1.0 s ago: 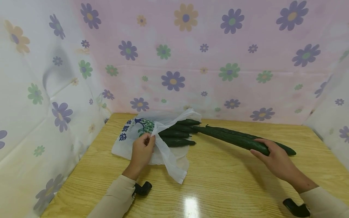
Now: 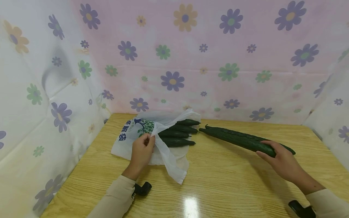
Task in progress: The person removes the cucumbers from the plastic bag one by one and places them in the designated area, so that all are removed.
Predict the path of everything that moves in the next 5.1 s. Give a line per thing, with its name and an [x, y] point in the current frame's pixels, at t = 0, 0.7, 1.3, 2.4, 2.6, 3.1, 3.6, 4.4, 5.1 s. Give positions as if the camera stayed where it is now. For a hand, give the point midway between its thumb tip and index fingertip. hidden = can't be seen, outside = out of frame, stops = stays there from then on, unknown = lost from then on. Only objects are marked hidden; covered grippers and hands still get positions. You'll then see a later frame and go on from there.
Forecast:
right hand: [262, 147] [266, 148] [267, 149] [268, 148] [268, 148] [268, 150] [267, 149] [254, 145] [233, 145]

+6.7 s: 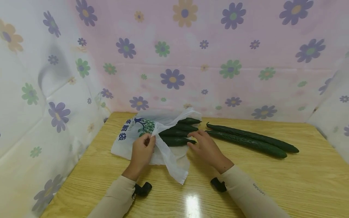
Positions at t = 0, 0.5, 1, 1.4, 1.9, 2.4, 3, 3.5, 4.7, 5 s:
right hand: [191, 141] [186, 141] [184, 140] [185, 142] [185, 144] [185, 145] [184, 147] [182, 143] [185, 143] [191, 143]

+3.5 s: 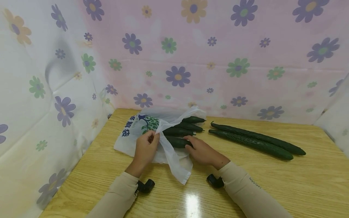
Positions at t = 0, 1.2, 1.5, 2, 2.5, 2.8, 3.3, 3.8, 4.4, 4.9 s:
green cucumber: [178, 142] [178, 141] [180, 141] [185, 142] [189, 142] [193, 143] [202, 142] [215, 146] [227, 148] [240, 146]
right hand: [186, 142] [189, 141] [195, 142] [205, 144] [212, 145] [218, 147] [232, 147] [246, 151] [258, 152] [272, 152]

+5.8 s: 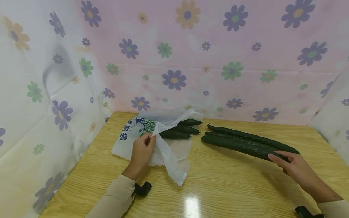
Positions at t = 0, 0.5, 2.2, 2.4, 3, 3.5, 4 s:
green cucumber: [245, 147] [246, 150] [247, 150] [247, 150] [247, 150] [247, 151] [247, 159]
right hand: [275, 154] [275, 158] [281, 167] [282, 168] [281, 168] [275, 156] [235, 158]

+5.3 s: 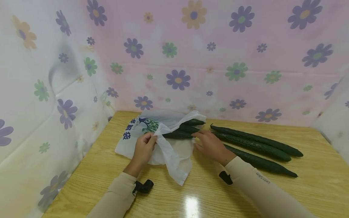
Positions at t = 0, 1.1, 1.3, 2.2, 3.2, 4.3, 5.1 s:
green cucumber: [177, 135] [177, 137] [176, 139] [174, 141] [183, 143] [201, 146] [224, 153]
right hand: [196, 141] [187, 139] [184, 141] [180, 143] [198, 147] [230, 155] [254, 163]

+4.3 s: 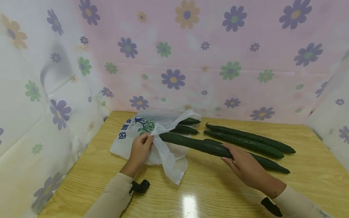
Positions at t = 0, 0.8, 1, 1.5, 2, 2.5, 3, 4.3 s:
green cucumber: [196, 145] [218, 151] [224, 155] [230, 161] [232, 162] [235, 159] [237, 154] [236, 154]
right hand: [225, 153] [248, 161] [253, 164] [258, 171] [260, 171] [262, 168] [265, 163] [259, 162]

